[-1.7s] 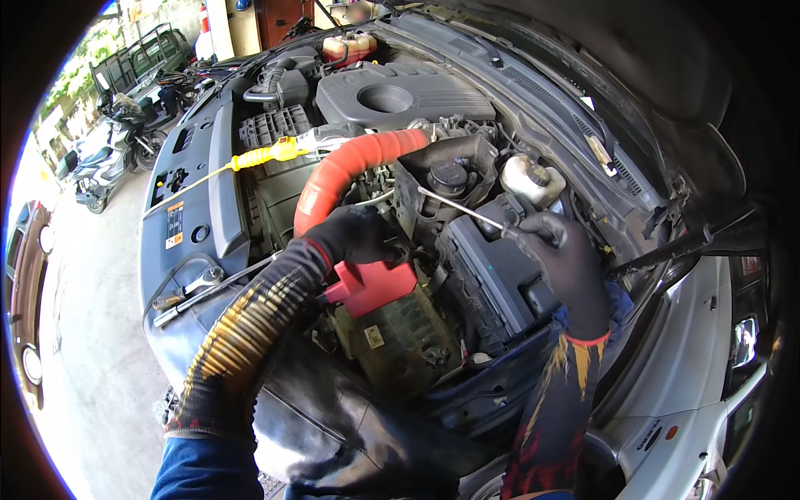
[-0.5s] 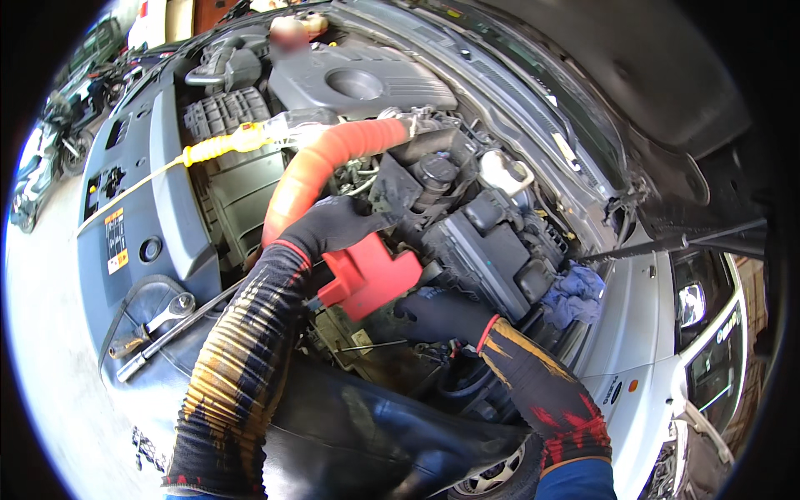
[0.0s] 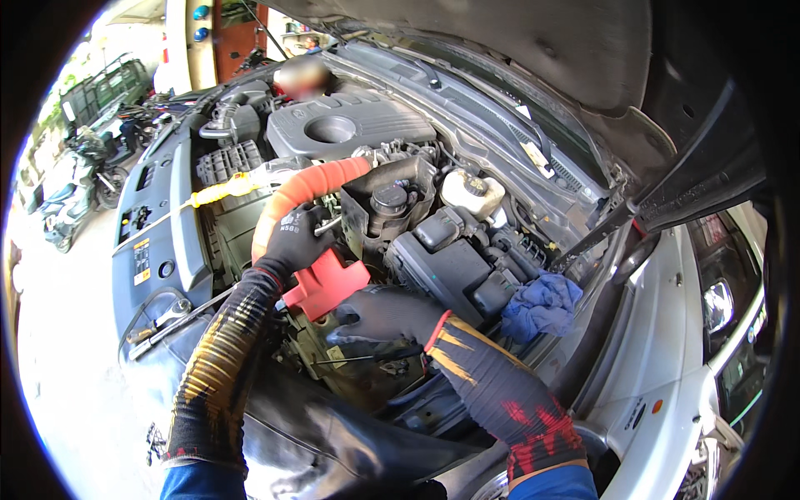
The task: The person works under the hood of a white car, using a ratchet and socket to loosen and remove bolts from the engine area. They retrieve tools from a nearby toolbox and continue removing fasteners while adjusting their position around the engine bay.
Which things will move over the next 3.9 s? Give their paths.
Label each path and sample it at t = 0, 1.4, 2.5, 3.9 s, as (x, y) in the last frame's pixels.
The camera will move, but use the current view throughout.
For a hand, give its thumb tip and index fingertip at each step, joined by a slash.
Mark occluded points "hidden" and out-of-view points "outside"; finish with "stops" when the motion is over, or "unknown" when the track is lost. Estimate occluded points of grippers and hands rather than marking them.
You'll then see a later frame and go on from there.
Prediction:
blue rag: (541, 307) (441, 333) hidden (544, 301)
black Valvoline fender cover: (319, 437) (319, 437) (319, 437) (269, 408)
left hand: (332, 234)/(327, 220) (445, 383)/(421, 339) outside/(190, 491) (182, 318)/(171, 306)
right hand: (336, 343)/(347, 323) (465, 347)/(448, 326) (526, 301)/(534, 279) (430, 435)/(443, 402)

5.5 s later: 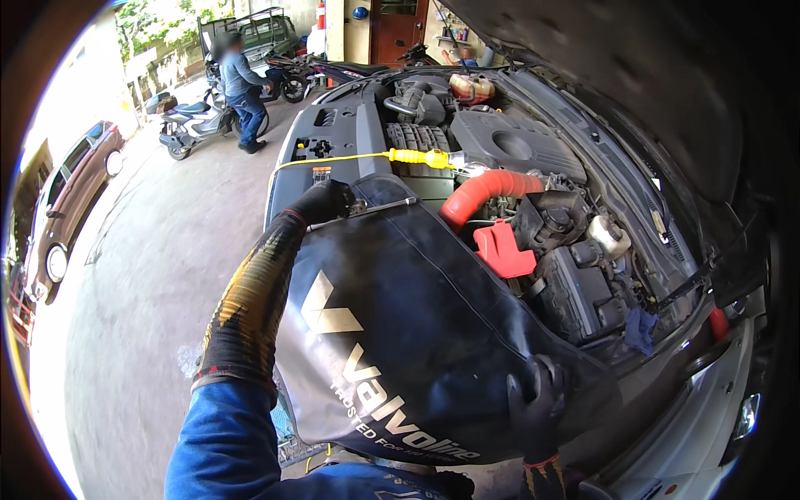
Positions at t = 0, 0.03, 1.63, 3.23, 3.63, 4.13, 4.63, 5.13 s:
black Valvoline fender cover: (419, 331) (420, 331) (393, 344) stops
blue Flyman socket case: (286, 431) (286, 431) (286, 431) (286, 431) (286, 431) (286, 431) (286, 431) (261, 411)
long chrome torque wrench: hidden hidden (288, 435) (296, 443) (299, 450) (299, 456) (224, 382) (240, 332)
left hand: (348, 208)/(347, 205) (348, 206)/(349, 203) outside (206, 407)/(203, 393) (229, 361)/(226, 348) (228, 360)/(223, 354) (223, 384)/(225, 384) (242, 335)/(245, 329)
right hand: (515, 383)/(533, 358) (515, 383)/(532, 359) (548, 352)/(557, 339) (292, 450)/(295, 456) (295, 457)/(298, 462) (296, 460)/(300, 465) (216, 393)/(219, 393) (276, 441)/(285, 448)

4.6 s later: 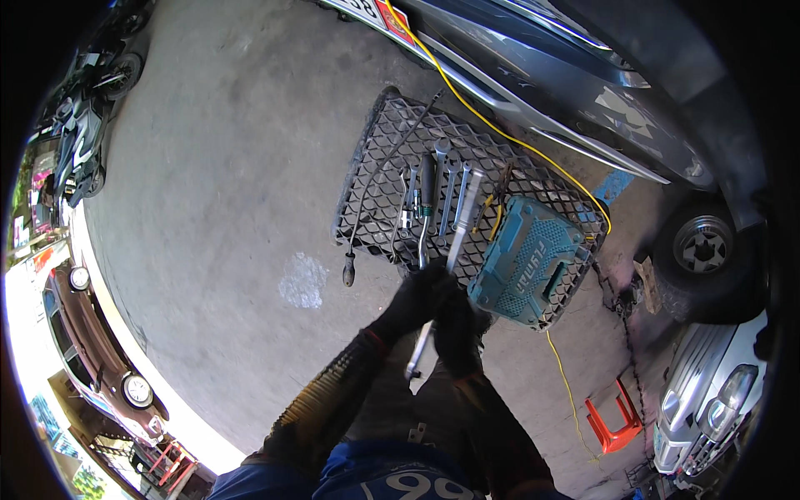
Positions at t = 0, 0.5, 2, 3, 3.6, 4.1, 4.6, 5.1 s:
metal mesh step platform: (468, 210) (468, 210) (468, 210) (468, 210) (483, 206) (470, 189) (475, 195) (478, 204)
blue Flyman socket case: (528, 261) (525, 261) (477, 227) stops
long chrome torque wrench: (446, 275) (376, 185) (381, 199) stops
left hand: (442, 280)/(439, 277) (379, 188)/(372, 175) (385, 344)/(369, 350) (372, 310)/(367, 311) (325, 236)/(314, 231) (328, 202)/(327, 198) (333, 203)/(332, 202) (327, 208)/(327, 220)
right hand: (438, 304)/(440, 298) (544, 281)/(555, 279) (498, 407)/(509, 401) (540, 360)/(540, 357) (560, 288)/(569, 295) (558, 267)/(557, 272) (565, 274)/(565, 278) (575, 280)/(569, 285)

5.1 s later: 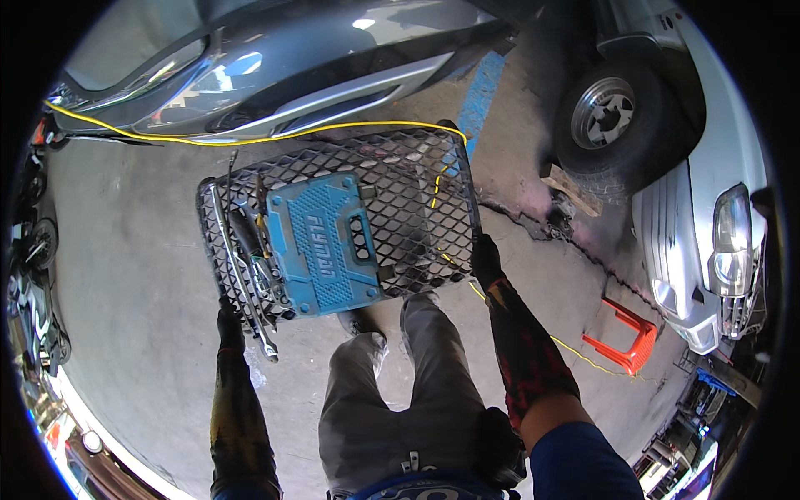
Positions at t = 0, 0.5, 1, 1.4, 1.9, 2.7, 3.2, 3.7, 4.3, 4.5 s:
metal mesh step platform: (342, 222) (343, 226) (342, 229) (352, 235) (350, 232) (346, 229) (340, 227) (331, 240) stops
yellow work light cord: (312, 130) (312, 130) (312, 130) (352, 127) hidden hidden hidden hidden hidden hidden
left hand: (221, 297)/(232, 304) (226, 297)/(239, 306) (227, 306)/(242, 316) (228, 310)/(243, 322) (226, 311)/(243, 323) (217, 296)/(232, 311) (215, 287)/(229, 299) (151, 254)/(116, 254) unknown
right hand: (474, 236)/(473, 244) (477, 236)/(472, 246) (476, 237)/(472, 249) (469, 169)/(466, 160) (486, 131)/(487, 124) (470, 233)/(466, 246) (464, 243)/(462, 254) (550, 150)/(554, 133) unknown

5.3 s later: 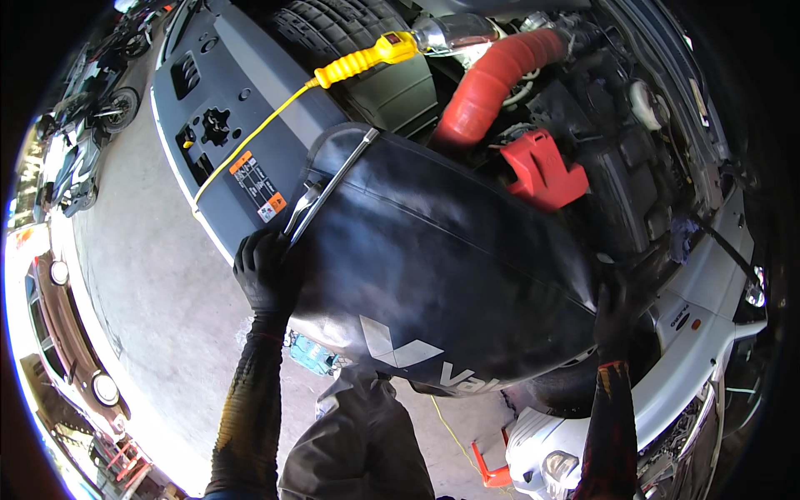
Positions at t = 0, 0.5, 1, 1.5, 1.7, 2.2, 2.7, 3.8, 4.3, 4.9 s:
long socket extension bar: (328, 191) (328, 191) (328, 191) (328, 191) (328, 191) (319, 221) (330, 216) (382, 254) (375, 203) hidden
left hand: (289, 247)/(278, 233) (313, 244)/(280, 209) (331, 234)/(291, 205) (335, 236)/(295, 207) (334, 238)/(293, 209) (287, 307)/(265, 291) (285, 303)/(273, 291) (305, 193)/(281, 161) stops
right hand: (604, 287)/(618, 272) (600, 292)/(617, 278) (602, 291)/(617, 274) (604, 301)/(621, 281) (607, 299)/(623, 280) (343, 280)/(334, 258) (294, 289)/(294, 271) (314, 277)/(320, 277) (339, 236)/(340, 219) (531, 268)/(559, 241)

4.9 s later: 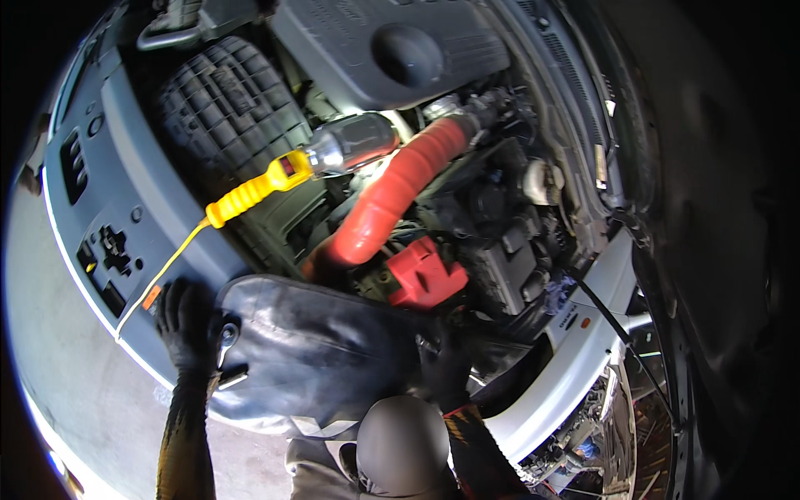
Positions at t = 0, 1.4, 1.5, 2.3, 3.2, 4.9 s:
black Valvoline fender cover: (344, 350) (370, 370) (367, 369) (329, 354) stops
blue Flyman socket case: (221, 422) (221, 422) (221, 422) (221, 422) (249, 390) hidden
long socket extension bar: hidden (466, 391) (466, 389) hidden hidden (303, 410)
left hand: (214, 315)/(192, 287) (364, 346)/(359, 313) (357, 345)/(349, 316) (303, 435)/(283, 418) (268, 400)/(267, 395) unknown
right hand: (418, 343)/(441, 318) (418, 363)/(424, 349) (417, 363)/(423, 349) (416, 343)/(412, 324) (309, 413)/(307, 407) (294, 431)/(281, 412)

